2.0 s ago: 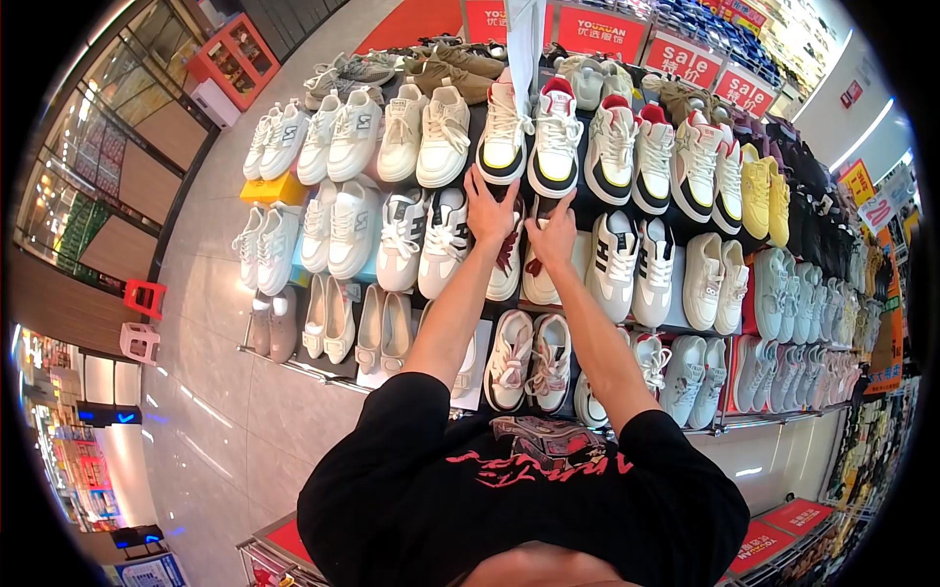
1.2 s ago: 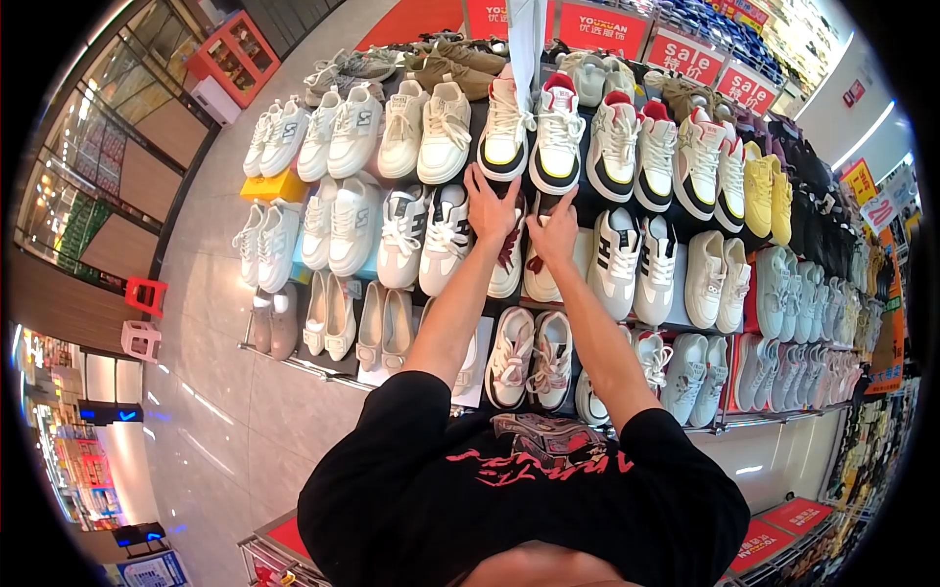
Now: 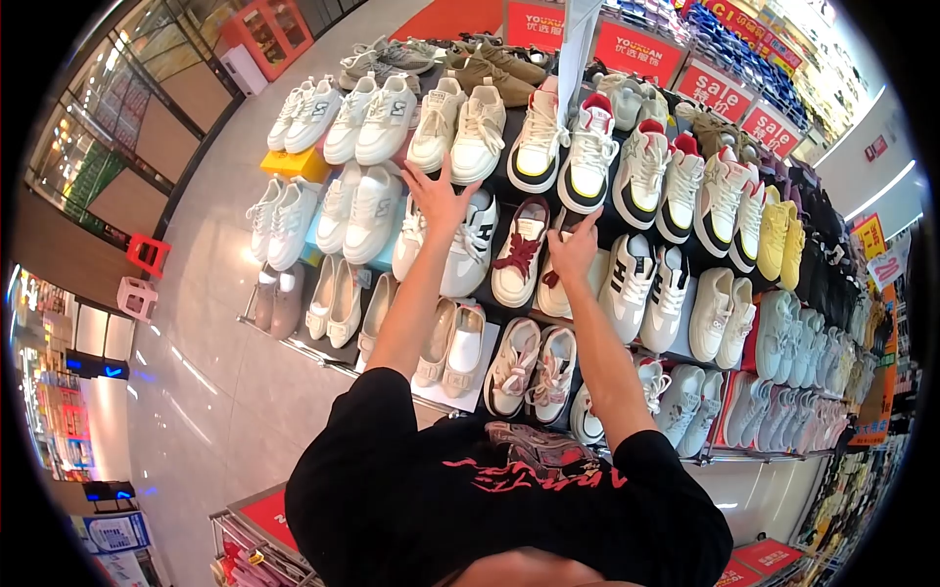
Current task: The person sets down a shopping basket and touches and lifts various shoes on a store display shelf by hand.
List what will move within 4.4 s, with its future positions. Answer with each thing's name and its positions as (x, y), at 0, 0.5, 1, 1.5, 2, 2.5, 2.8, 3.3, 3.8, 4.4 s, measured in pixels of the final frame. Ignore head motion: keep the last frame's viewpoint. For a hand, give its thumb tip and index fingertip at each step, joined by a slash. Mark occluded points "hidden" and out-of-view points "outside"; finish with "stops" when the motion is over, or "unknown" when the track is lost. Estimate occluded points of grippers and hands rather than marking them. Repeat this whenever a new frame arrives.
black shopping basket with orange handle: hidden hidden (627, 488) (627, 488) (627, 488) (627, 488) (627, 488) (627, 488) (627, 488) (608, 530)
left hand: (477, 182)/(444, 150) (476, 184)/(442, 151) (552, 278)/(523, 238) (683, 303)/(677, 270) (724, 251)/(693, 214) (728, 254)/(701, 219) (722, 323)/(707, 274) (715, 343)/(696, 305) (675, 405)/(684, 369) (595, 509)/(629, 489)
right hand: (555, 231)/(603, 207) (554, 229)/(605, 209) (584, 354)/(600, 341) (690, 370)/(697, 364) (734, 260)/(763, 249) (739, 261)/(766, 251) (752, 312)/(765, 308) (727, 339)/(745, 327) (720, 384)/(738, 381) (578, 532)/(588, 540)

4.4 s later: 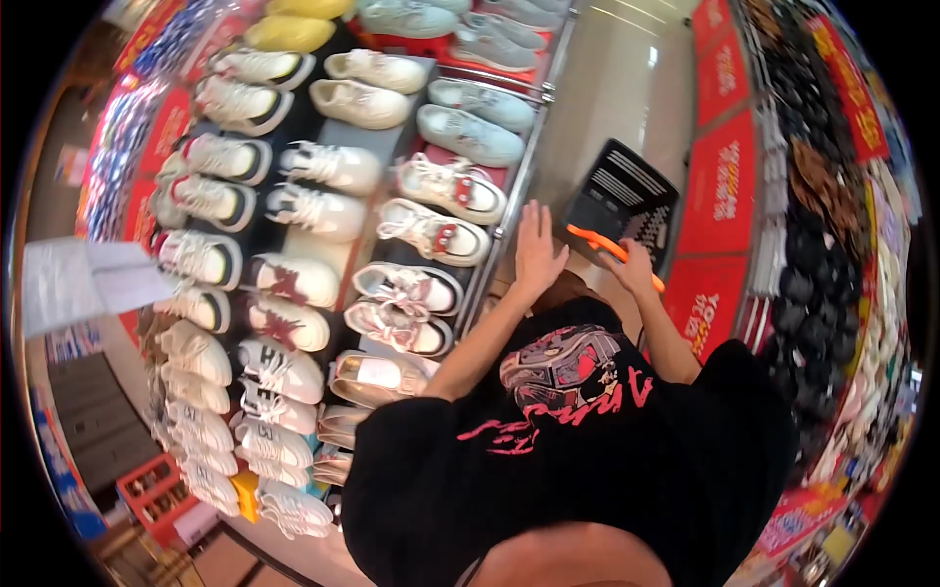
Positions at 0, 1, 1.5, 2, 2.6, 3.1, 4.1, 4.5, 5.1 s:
black shopping basket with orange handle: (623, 208) (643, 163) (634, 107) (641, 72) (607, 43) (607, 43) hidden hidden hidden
left hand: (566, 247)/(543, 206) (652, 219)/(648, 210) (653, 155)/(651, 131) (609, 104)/(600, 99) (484, 122)/(447, 155) (478, 123)/(446, 156) (408, 94)/(362, 105) stops
right hand: (604, 259)/(621, 245) (671, 224)/(671, 221) (671, 154)/(676, 154) (613, 90)/(610, 77) (513, 116)/(481, 88) (500, 106)/(480, 93) (422, 87)/(391, 54) stops

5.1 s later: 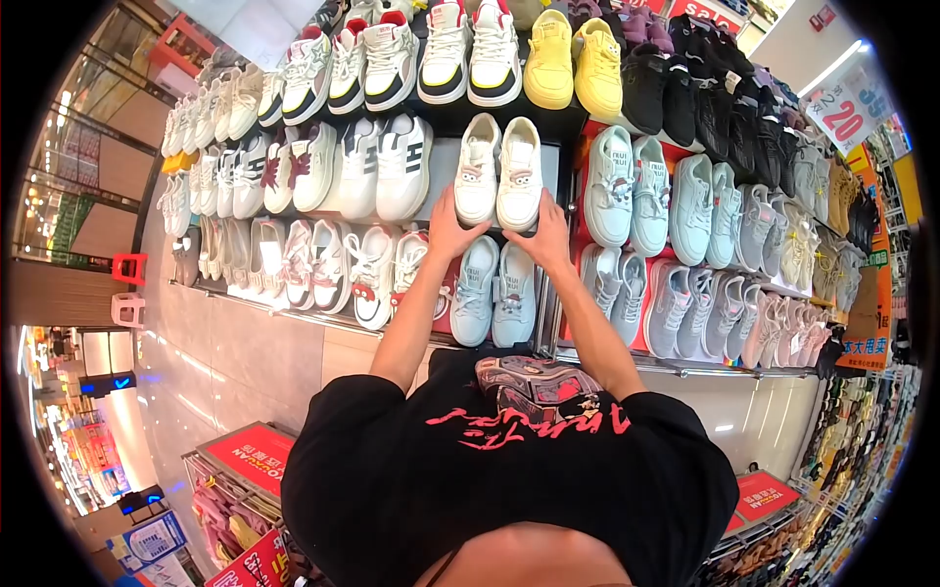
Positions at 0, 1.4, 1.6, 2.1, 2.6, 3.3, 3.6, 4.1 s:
left hand: (487, 221)/(459, 181) (559, 111)/(519, 83) (559, 110)/(518, 81) (561, 110)/(518, 82) (563, 116)/(521, 77) (564, 113)/(518, 80) (563, 109)/(518, 81) (573, 109)/(519, 75)
right hand: (508, 234)/(546, 190) (589, 107)/(625, 102) (586, 108)/(621, 99) stops

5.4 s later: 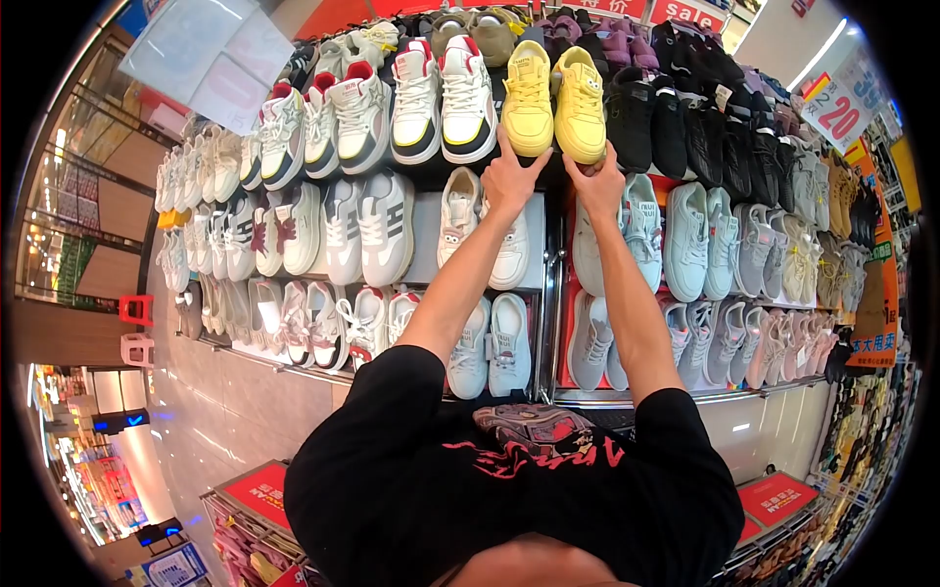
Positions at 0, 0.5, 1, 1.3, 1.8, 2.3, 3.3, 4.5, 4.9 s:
left hand: (550, 155)/(495, 126) (456, 290)/(435, 277) (405, 375)/(367, 369) (424, 389)/(364, 369) (437, 369)/(388, 357) (595, 311)/(566, 246) (650, 174)/(620, 138) (647, 170)/(607, 146) (653, 171)/(614, 142)
right hand: (566, 156)/(602, 141) (570, 155)/(603, 142) (525, 217)/(533, 217) (421, 407)/(420, 399) (506, 352)/(511, 340) (637, 309)/(661, 290) (662, 176)/(693, 160) (667, 179)/(692, 165) (630, 332)/(643, 314)

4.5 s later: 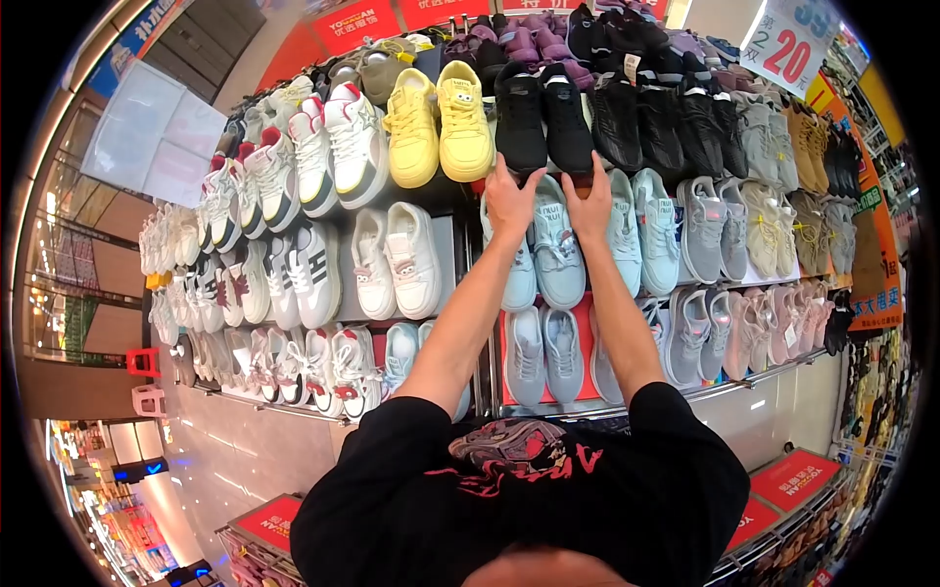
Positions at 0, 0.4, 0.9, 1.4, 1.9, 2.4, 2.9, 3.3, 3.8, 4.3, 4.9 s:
grey mesh sneaker: (562, 354) (562, 354) (559, 352) (555, 355) (550, 354) (548, 360) (593, 354) stops
left hand: (543, 171)/(499, 155) (543, 171)/(499, 151) (536, 392)/(508, 346) (531, 399)/(502, 350) (528, 400)/(503, 348) (527, 401)/(500, 350) (634, 304)/(607, 257) (637, 287)/(598, 246) (639, 288)/(601, 246) unknown
right hand: (567, 175)/(593, 152) (551, 346)/(562, 326) (549, 390)/(581, 365) (549, 387)/(577, 355) (549, 371)/(579, 352) (551, 374)/(582, 356) (661, 285)/(690, 260) (646, 283)/(682, 249) stops

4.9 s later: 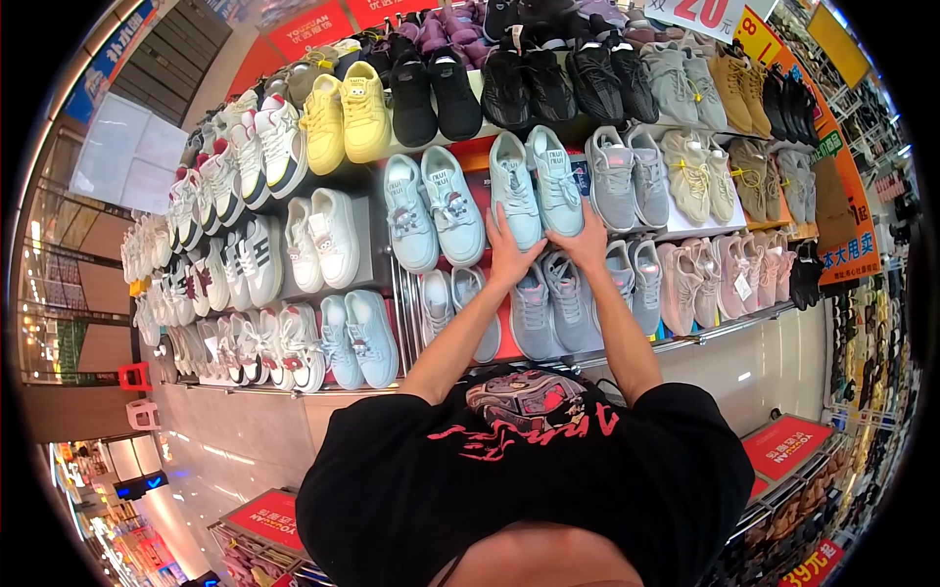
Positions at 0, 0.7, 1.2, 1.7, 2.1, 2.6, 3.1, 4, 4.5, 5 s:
right hand: (551, 233)/(580, 196) (571, 121)/(569, 129) (566, 115)/(559, 135) (565, 112)/(560, 134) (588, 227)/(601, 223) (556, 326)/(584, 304) (553, 322)/(581, 300) (619, 309)/(644, 300) (626, 300)/(653, 278) (629, 293)/(654, 275)

